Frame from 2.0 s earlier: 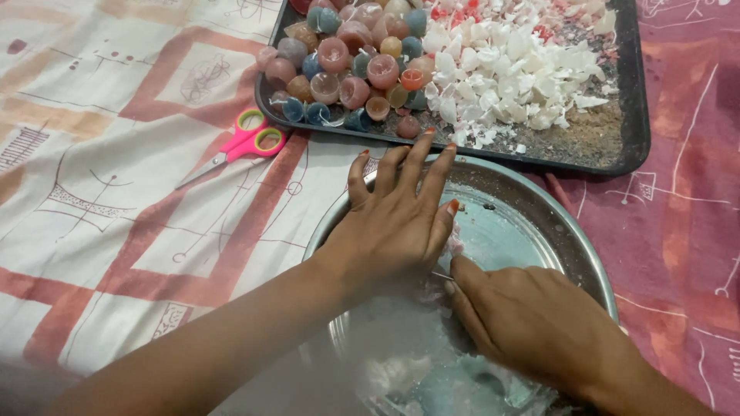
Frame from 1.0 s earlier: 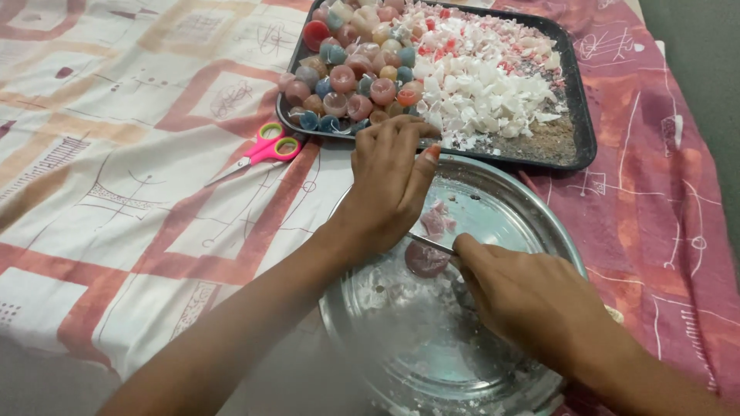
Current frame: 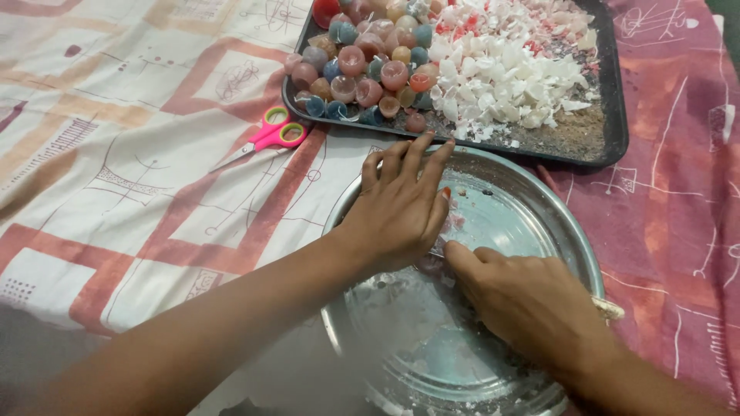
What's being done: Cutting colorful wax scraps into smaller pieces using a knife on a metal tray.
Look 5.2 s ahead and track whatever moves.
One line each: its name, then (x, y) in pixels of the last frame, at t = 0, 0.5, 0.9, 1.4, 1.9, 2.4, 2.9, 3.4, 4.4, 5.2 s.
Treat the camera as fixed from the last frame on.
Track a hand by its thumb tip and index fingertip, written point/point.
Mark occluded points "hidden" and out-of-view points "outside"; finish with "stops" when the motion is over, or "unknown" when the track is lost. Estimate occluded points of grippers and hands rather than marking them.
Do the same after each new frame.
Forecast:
kitchen knife: (439, 255) (443, 252) (447, 239) (499, 232) (514, 271) (506, 273) (455, 255) (453, 255) (451, 254) (444, 264)
pink wax chunk: (430, 262) (430, 262) (430, 262) (432, 245) (441, 263) (429, 253) (422, 250) (421, 253) (418, 259) (418, 259)
left hand: (440, 199)/(441, 144) (444, 186)/(439, 136) (443, 164)/(440, 135) (441, 276)/(421, 223) (439, 310)/(445, 260) (434, 273)/(419, 259) (428, 267)/(415, 252) (506, 173)/(473, 129) (506, 176)/(485, 136) (487, 188)/(478, 129)
right hand: (472, 277)/(463, 258) (489, 272)/(470, 251) (460, 250)/(449, 230) (505, 257)/(508, 238) (537, 310)/(527, 276) (508, 308)/(500, 286) (460, 291)/(470, 272) (457, 299)/(460, 271) (454, 289)/(465, 269) (458, 292)/(460, 267)

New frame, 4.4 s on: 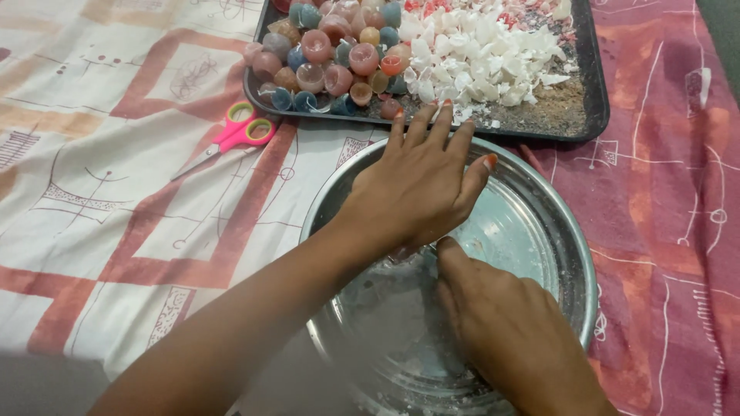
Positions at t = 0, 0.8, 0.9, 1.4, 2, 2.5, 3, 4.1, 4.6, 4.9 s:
kitchen knife: (434, 245) (427, 255) (427, 251) (445, 252) (434, 275) (426, 266) (433, 265) (423, 263) (419, 265) (431, 259)
left hand: (486, 162)/(463, 119) (468, 175)/(455, 112) (467, 176)/(461, 112) (447, 226)/(430, 178) (423, 278)/(399, 268) (418, 281)/(399, 265) (469, 168)/(448, 120) (439, 181)/(439, 124) (437, 185)/(443, 123) (445, 158)/(452, 133)
right hand: (438, 281)/(449, 259) (442, 284)/(443, 257) (445, 288)/(449, 260) (455, 283)/(469, 272) (443, 309)/(455, 281) (440, 306)/(451, 282) (440, 303)/(454, 291) (438, 298)/(447, 281) (455, 300)/(446, 275) (445, 297)/(453, 266)

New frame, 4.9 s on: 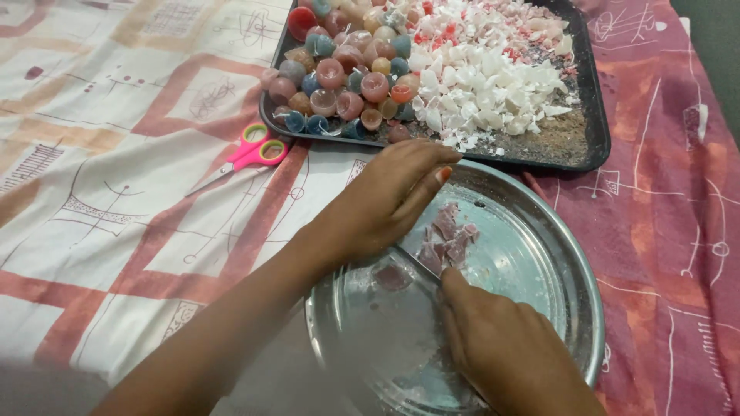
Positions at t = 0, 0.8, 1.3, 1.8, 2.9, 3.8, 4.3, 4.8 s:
kitchen knife: (430, 275) (485, 262) (454, 271) (429, 264) (426, 270) (414, 271) (450, 265) (450, 266)
pink wax chunk: (392, 277) (396, 262) (398, 254) (396, 256) (397, 267) hidden hidden (414, 258)
left hand: (443, 180)/(450, 158) (407, 273)/(397, 226) (400, 268)/(395, 252) (399, 267)/(384, 249) (457, 188)/(445, 132) (448, 191)/(444, 139) (386, 233)/(373, 195) (421, 275)/(411, 249)
right hand: (442, 311)/(450, 282) (490, 289)/(490, 259) (461, 293)/(465, 280) (433, 290)/(444, 270) (437, 298)/(443, 270) (447, 311)/(435, 286) (462, 293)/(472, 275) (457, 292)/(472, 283)

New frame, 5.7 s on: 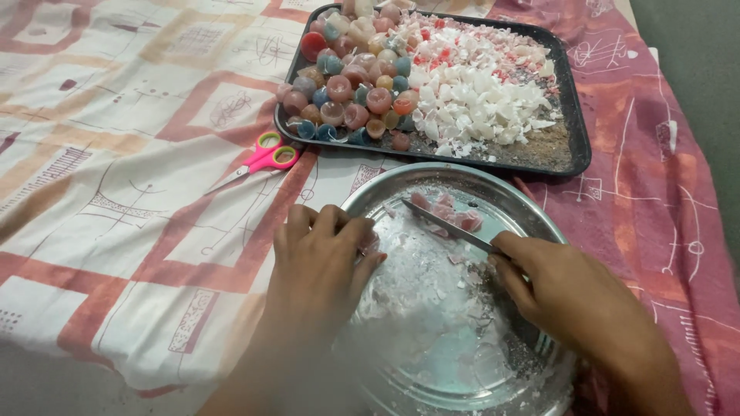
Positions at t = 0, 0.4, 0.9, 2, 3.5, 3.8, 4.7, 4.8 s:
kitchen knife: (483, 245) (470, 261) (441, 274) (436, 286) (457, 256) (485, 214) (508, 188) (494, 214)
pink wax chunk: (369, 244) (395, 250) hidden hidden hidden hidden (459, 277) (459, 277)
left hand: (381, 259)/(366, 238) (396, 256)/(380, 246) (420, 257)/(398, 242) (458, 190)/(453, 142) (396, 189)/(413, 177) (429, 229)/(425, 189) (421, 280)/(417, 260) (423, 291)/(427, 257)
right hand: (489, 267)/(495, 256) (479, 282)/(491, 276) (450, 299)/(461, 287) (457, 316)/(462, 300) (472, 278)/(486, 271) (502, 234)/(508, 234) (521, 211)/(527, 210) (506, 236)/(521, 229)

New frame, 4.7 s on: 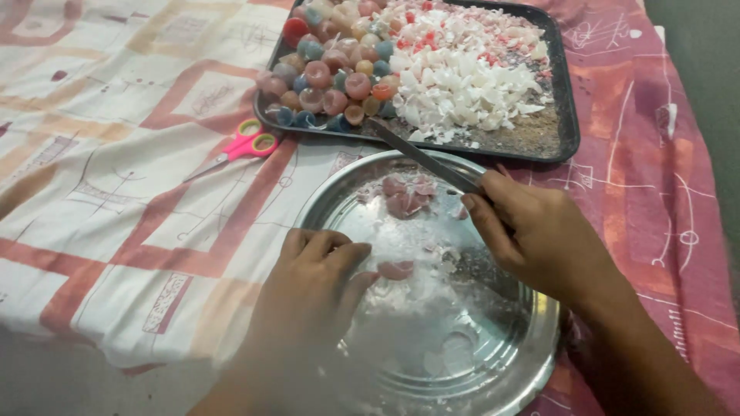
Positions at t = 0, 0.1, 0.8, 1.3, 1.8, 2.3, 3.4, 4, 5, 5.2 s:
kitchen knife: (460, 183) (449, 209) (449, 257) (433, 260) (420, 269) (405, 270) (406, 284) (398, 268) (430, 263) (418, 272)
pink wax chunk: (395, 269) (395, 269) (376, 266) (365, 264) (380, 257) (382, 271) (382, 271) (382, 271) (394, 266) (392, 268)
left hand: (374, 278)/(373, 257) (376, 289)/(381, 255) (369, 276)/(368, 238) (369, 292)/(356, 282) (383, 267)/(361, 262) (371, 227)/(362, 222) (416, 193)/(414, 138) (416, 201)/(420, 145) (392, 290)/(366, 262) (391, 289)/(364, 256)
right hand: (473, 206)/(480, 205) (459, 232)/(476, 225) (456, 284)/(460, 281) (443, 288)/(446, 277) (429, 289)/(438, 281) (413, 300)/(425, 281) (435, 317)/(430, 291) (425, 301)/(428, 286) (437, 292)/(448, 273) (431, 305)/(441, 279)

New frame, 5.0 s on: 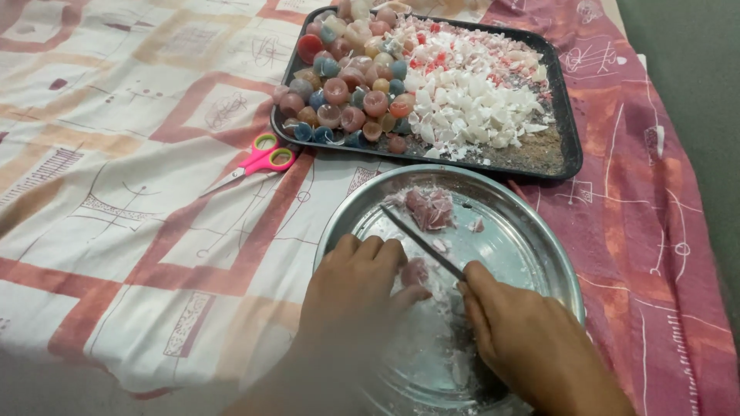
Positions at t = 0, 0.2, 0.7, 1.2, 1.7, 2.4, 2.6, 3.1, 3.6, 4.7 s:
kitchen knife: (453, 269) (439, 279) (434, 278) (437, 284) (430, 284) (431, 265) (446, 269) (468, 224) (525, 358) hidden
round steel tray: (449, 295) (449, 295) (449, 295) (449, 295) (449, 295) (449, 295) (449, 295) (449, 295) (464, 285) outside
pink wax chunk: (414, 273) (411, 274) hidden hidden hidden (414, 277) (414, 277) (438, 200) (448, 202) hidden
left hand: (421, 295)/(396, 268) (419, 294)/(393, 263) (469, 205)/(440, 173) (478, 203)/(449, 154) (462, 199)/(446, 153) (468, 185)/(454, 154) (418, 125)/(441, 127) (376, 110)/(406, 132) (396, 182)/(373, 173) (392, 32)/(417, 80)
right hand: (462, 297)/(470, 279) (453, 310)/(460, 285) (454, 310)/(454, 287) (458, 319)/(459, 299) (464, 316)/(449, 286) (454, 296)/(455, 280) (468, 298)/(465, 277) (482, 245)/(494, 241) (579, 382)/(556, 365) outside

